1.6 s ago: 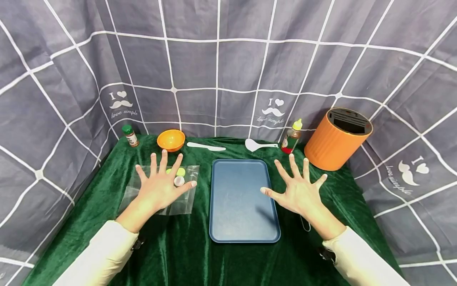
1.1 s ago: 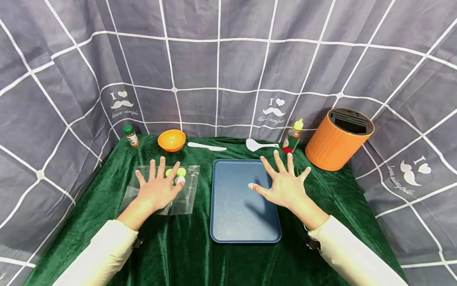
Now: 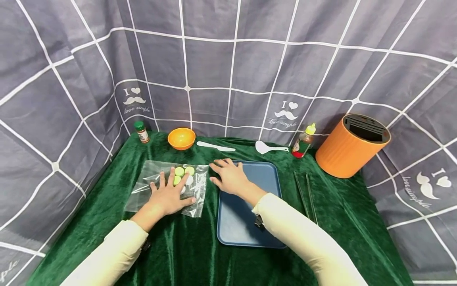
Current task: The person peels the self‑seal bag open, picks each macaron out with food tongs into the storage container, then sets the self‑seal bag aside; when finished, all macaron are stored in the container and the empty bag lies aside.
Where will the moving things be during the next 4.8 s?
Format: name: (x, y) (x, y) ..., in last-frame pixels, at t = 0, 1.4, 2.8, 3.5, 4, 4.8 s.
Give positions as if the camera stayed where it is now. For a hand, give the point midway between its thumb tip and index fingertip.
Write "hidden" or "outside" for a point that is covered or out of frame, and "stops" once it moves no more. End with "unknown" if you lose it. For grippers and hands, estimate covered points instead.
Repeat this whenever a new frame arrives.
right hand: (212, 172) (206, 168) (214, 167) (205, 181) (210, 180) (211, 195)

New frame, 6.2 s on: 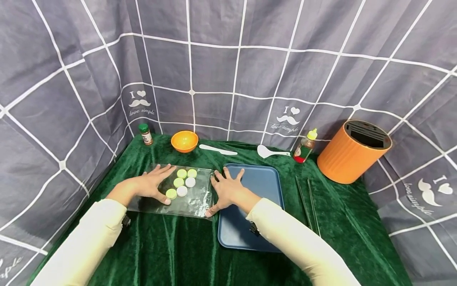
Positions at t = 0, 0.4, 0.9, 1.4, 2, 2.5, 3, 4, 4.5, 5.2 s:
metal food tongs: (309, 209) (309, 209) (309, 209) (309, 209) (309, 209) (309, 209) (312, 209) (262, 185) (231, 185) (216, 183)
right hand: (211, 194) (211, 195) (211, 194) (233, 186) (284, 188) (306, 196) (311, 206) (270, 190) (241, 192) (221, 187)

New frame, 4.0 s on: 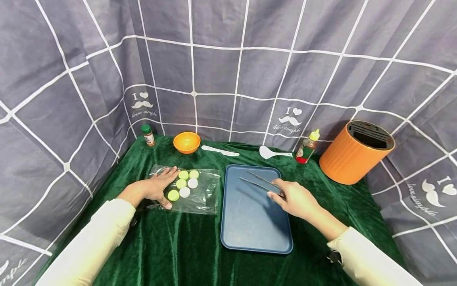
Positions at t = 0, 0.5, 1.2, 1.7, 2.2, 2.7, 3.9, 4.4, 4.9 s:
metal food tongs: (267, 187) (235, 187) (220, 184) (218, 183) (237, 180) (262, 177) (248, 179) (226, 182) (219, 177)
pale lilac macaron: (193, 184) (193, 184) (193, 184) (193, 183) (209, 178) (233, 172) stops
right hand: (272, 190) (243, 193) (224, 188) (224, 188) (242, 187) (264, 185) (252, 186) (230, 187) (222, 182)

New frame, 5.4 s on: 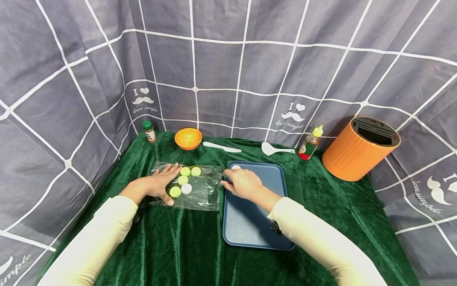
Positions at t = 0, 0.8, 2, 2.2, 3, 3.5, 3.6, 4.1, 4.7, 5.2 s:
metal food tongs: (221, 177) (252, 178) (272, 178) (272, 178) (239, 186) (218, 189) (217, 189) (216, 189) (236, 184) (266, 177)
green macaron: (196, 171) (225, 169) (246, 170) stops
pale lilac macaron: (186, 188) (186, 188) (186, 188) (186, 188) (186, 188) (186, 188) (186, 188) (187, 188) (207, 180) (238, 168)
right hand: (225, 179) (255, 181) (276, 183) (276, 183) (243, 189) (222, 192) (221, 193) (221, 193) (240, 187) (270, 182)

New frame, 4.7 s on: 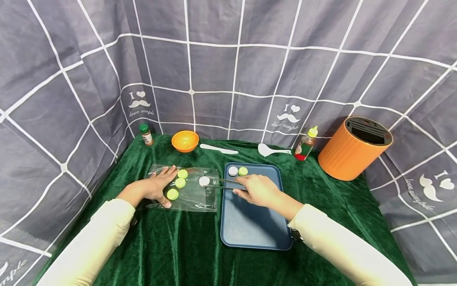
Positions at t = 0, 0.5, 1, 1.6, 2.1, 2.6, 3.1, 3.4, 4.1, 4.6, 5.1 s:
metal food tongs: (233, 185) (262, 178) (280, 180) (278, 181) (278, 179) (251, 182) (221, 191) (211, 192) (202, 194) (203, 193) (220, 190)
pale lilac macaron: (204, 181) (235, 169) (255, 170) stops
green macaron: (172, 194) (172, 194) (172, 194) (172, 194) (172, 194) (172, 194) (172, 194) (172, 194) (172, 194) (174, 194) (190, 188)
right hand: (237, 188) (267, 182) (285, 183) (283, 185) (283, 183) (255, 185) (226, 194) (215, 195) (206, 196) (208, 196) (225, 192)

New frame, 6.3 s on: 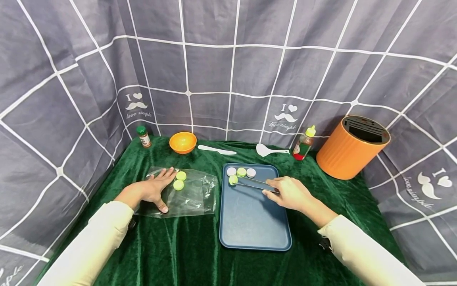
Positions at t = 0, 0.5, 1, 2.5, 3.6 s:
metal food tongs: (261, 186) (258, 186) (251, 186) (231, 190) (205, 189)
right hand: (266, 188) (263, 189) (256, 189) (237, 195) (210, 190)

